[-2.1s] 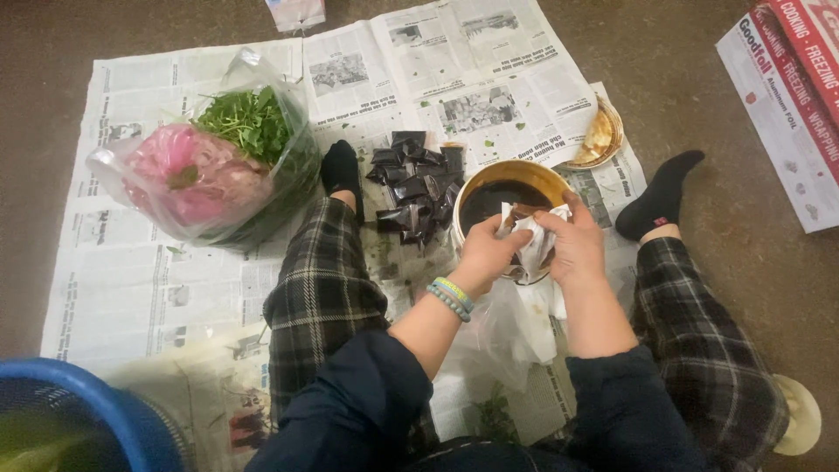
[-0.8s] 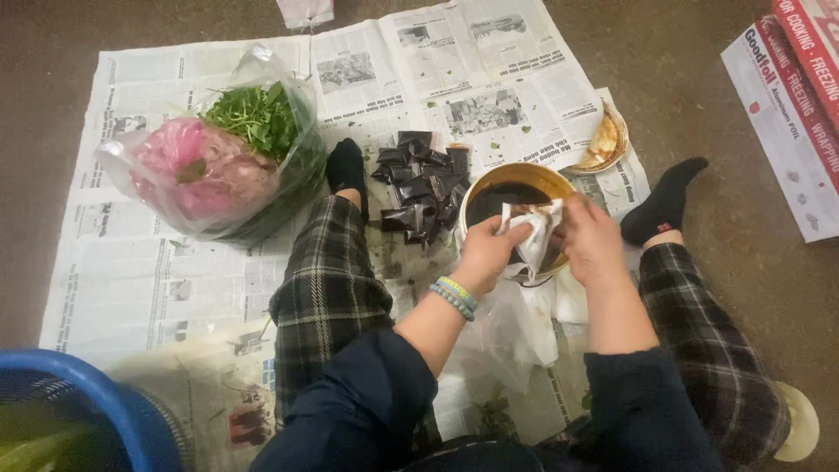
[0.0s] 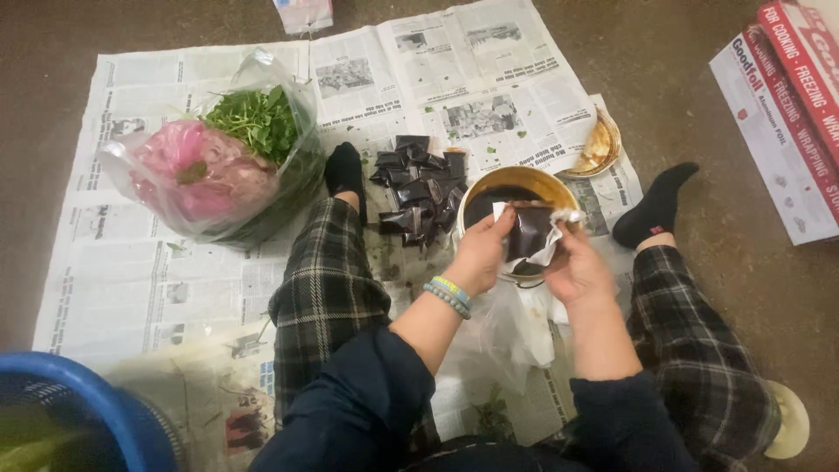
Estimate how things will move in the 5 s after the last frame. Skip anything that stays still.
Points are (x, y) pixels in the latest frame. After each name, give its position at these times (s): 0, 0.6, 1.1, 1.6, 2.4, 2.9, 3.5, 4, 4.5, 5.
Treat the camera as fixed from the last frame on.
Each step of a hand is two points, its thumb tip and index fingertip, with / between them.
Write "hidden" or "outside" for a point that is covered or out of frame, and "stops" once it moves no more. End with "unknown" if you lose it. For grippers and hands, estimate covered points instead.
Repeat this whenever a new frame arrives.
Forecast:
dark sauce packet: (528, 231) (532, 222) (531, 231) (510, 205) (451, 230) (463, 231) (478, 232) (476, 265) (495, 298) (478, 307)
stained white tissue: (548, 241) (538, 240) (542, 228) (561, 218) (401, 164) (289, 125) stops
white tissue: hidden hidden hidden hidden hidden hidden (571, 283) (564, 293) (563, 290) (487, 263)
left hand: (510, 211)/(514, 211) (522, 217)/(517, 218) (533, 213)/(518, 207) (495, 198)/(509, 191) (445, 213)/(453, 214) (437, 197)/(445, 192) (472, 213)/(475, 220) (477, 247)/(479, 252) (485, 257)/(501, 278) (456, 262)/(488, 277)
right hand: (561, 222)/(561, 213) (545, 226)/(553, 214) (543, 228)/(555, 216) (579, 218)/(593, 206) (476, 141)/(494, 133) (289, 75)/(265, 26) (572, 306)/(581, 300) (535, 312)/(546, 305) (564, 296)/(569, 279) (490, 266)/(488, 262)

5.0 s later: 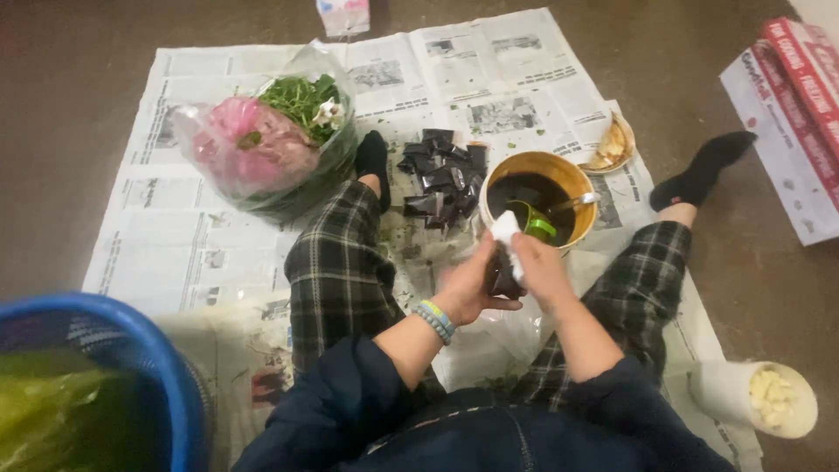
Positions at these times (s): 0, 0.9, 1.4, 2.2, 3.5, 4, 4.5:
dark sauce packet: (502, 273) (504, 287) (501, 276) (501, 269) (476, 237) (493, 240) (494, 237)
white tissue: (509, 240) (518, 264) (527, 256) (524, 240) (488, 221) (518, 207) (515, 215)
left hand: (484, 227)/(511, 249) (513, 260)/(509, 272) (504, 257)/(505, 260) (495, 238)/(509, 254) (447, 196)/(482, 202) (469, 205)/(498, 211) (481, 225)/(489, 214)
right hand: (512, 239)/(509, 240) (525, 242)/(531, 263) (528, 251)/(529, 253) (503, 251)/(523, 243) (497, 225)/(496, 219) (523, 208)/(529, 205) (515, 220)/(521, 210)

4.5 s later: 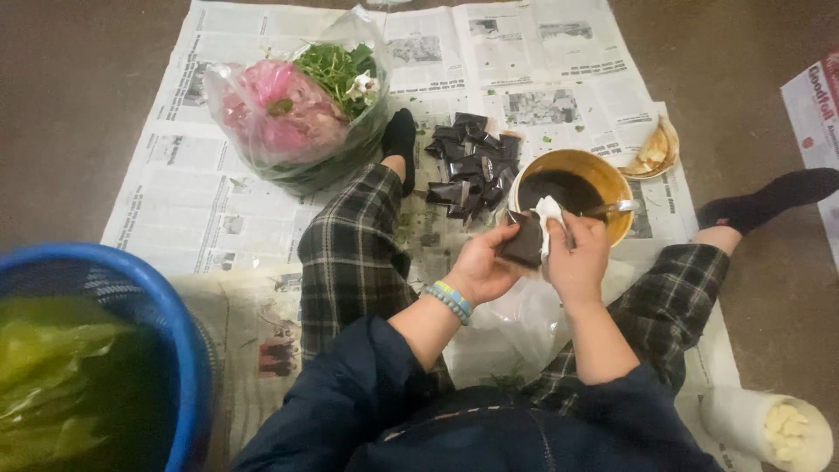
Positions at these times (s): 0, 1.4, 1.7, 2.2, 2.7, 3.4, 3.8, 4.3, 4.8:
dark sauce packet: (523, 240) (519, 247) (517, 263) (524, 245) (536, 258) (517, 234) (502, 229) (512, 232) (511, 232)
white tissue: (548, 219) (536, 241) (535, 234) (545, 226) (556, 214) (579, 236) (536, 238) (558, 235) (538, 249)
left hand: (511, 226)/(521, 215) (506, 201)/(512, 217) (521, 222)/(528, 241) (500, 209)/(512, 235) (545, 253)/(526, 237) (515, 223)/(499, 217) (510, 220)/(489, 215) (515, 224)/(496, 220) (523, 230)/(500, 223)
right hand: (548, 225)/(556, 215) (543, 228)/(542, 242) (534, 231)/(541, 228) (565, 214)/(547, 218) (545, 227)/(565, 210) (595, 222)/(600, 206) (524, 240)/(543, 226) (559, 231)/(573, 224) (544, 231)/(563, 234)

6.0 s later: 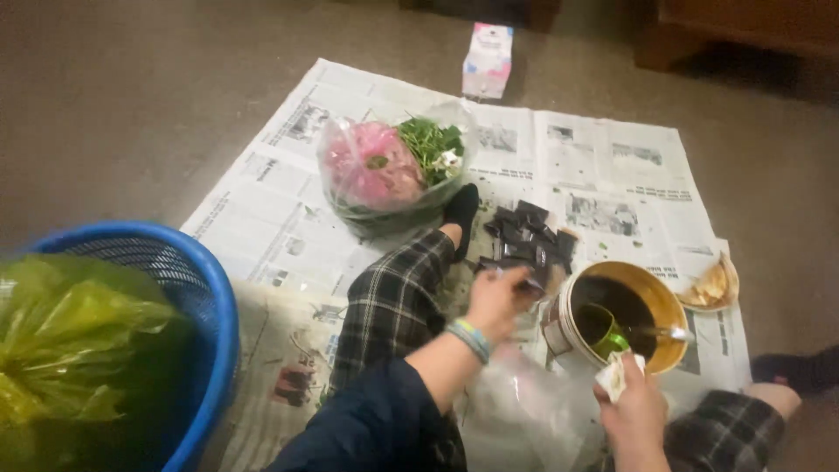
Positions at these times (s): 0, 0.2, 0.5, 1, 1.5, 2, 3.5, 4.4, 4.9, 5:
dark sauce packet: (524, 277) (501, 218) (530, 230) (533, 237) hidden hidden hidden hidden hidden hidden
white tissue: (616, 375) (619, 381) (598, 382) (562, 373) (541, 376) (548, 364) (531, 260) (595, 414) (541, 411) (548, 420)
left hand: (520, 274)/(510, 270) (488, 213)/(474, 211) (523, 215)/(525, 223) (559, 338)/(547, 331) (532, 365)/(528, 357) (541, 358)/(529, 359) (523, 263)/(530, 260) (547, 351)/(564, 372) (553, 385)/(559, 399) (554, 404)/(556, 415)
right hand: (632, 357)/(625, 356) (632, 361)/(624, 361) (607, 363)/(597, 360) (580, 357)/(577, 353) (560, 368)/(554, 363) (562, 365)/(571, 352) (587, 447)/(577, 445) (611, 411)/(617, 409) (554, 425)/(537, 389) (554, 426)/(547, 412)

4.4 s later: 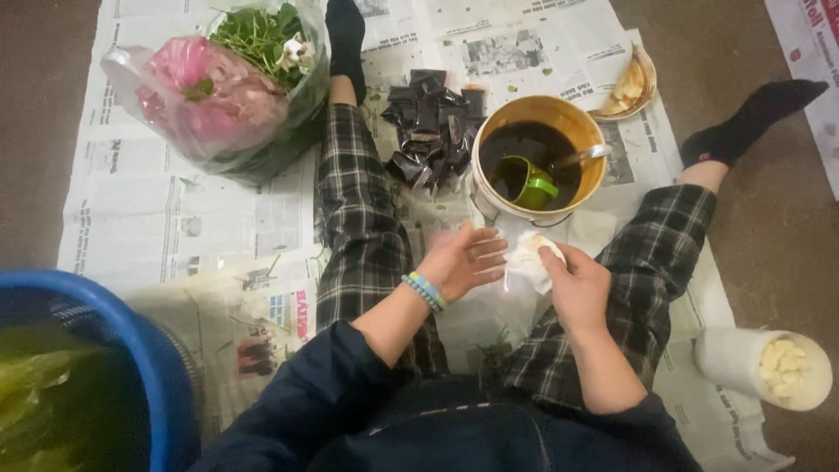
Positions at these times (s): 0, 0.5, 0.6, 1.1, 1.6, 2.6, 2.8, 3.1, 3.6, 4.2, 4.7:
white tissue: (531, 260) (481, 278) (491, 283) (589, 242) (555, 284) (548, 277) stops
small clear zip bag: hidden hidden hidden (547, 250) (547, 250) (538, 248) (528, 243) (545, 249) (510, 264) (513, 269) (509, 275)
left hand: (469, 220)/(493, 233) (486, 250)/(495, 261) (492, 267)/(498, 275) (551, 310)/(542, 296) (482, 282)/(474, 284) (505, 279)/(509, 256) (498, 289)/(506, 253) (527, 255)/(523, 251) (511, 254)/(509, 257) (512, 258)/(512, 260) (500, 268)/(509, 279)
right hand: (544, 251)/(550, 247) (497, 286)/(471, 260) (498, 286)/(488, 277) (589, 257)/(595, 248) (547, 270)/(552, 257) (555, 239)/(577, 221) (542, 231)/(548, 235) (558, 261)/(559, 255) (515, 274)/(515, 248) (525, 265)/(518, 258) (516, 279)/(510, 263)

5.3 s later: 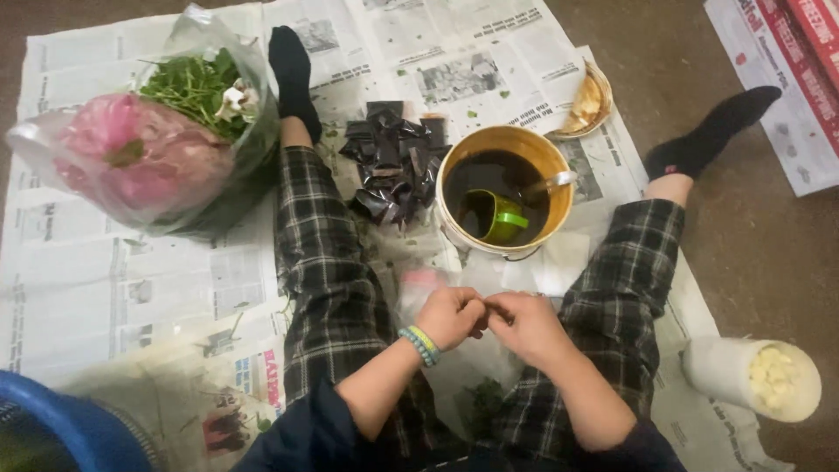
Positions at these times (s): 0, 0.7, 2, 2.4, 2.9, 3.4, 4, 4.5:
small clear zip bag: (484, 315) (484, 295) (442, 201) (453, 183) (462, 181) (464, 181) (466, 186) (476, 201)
green plastic cup: (492, 215) (492, 215) (473, 180) (498, 131) (512, 108) (520, 116) (491, 208) hidden
left hand: (474, 307)/(485, 317) (480, 309)/(467, 314) (440, 209)/(434, 207) (451, 198)/(444, 188) (459, 192)/(451, 190) (458, 194)/(450, 193) (464, 193)/(458, 192) (471, 211)/(471, 206)
right hand: (493, 319)/(483, 305) (500, 308)/(499, 298) (490, 192)/(501, 186) (538, 159)/(546, 142) (545, 160)/(562, 138) (565, 148)/(580, 130) (503, 210)/(514, 200) (481, 228)/(475, 206)

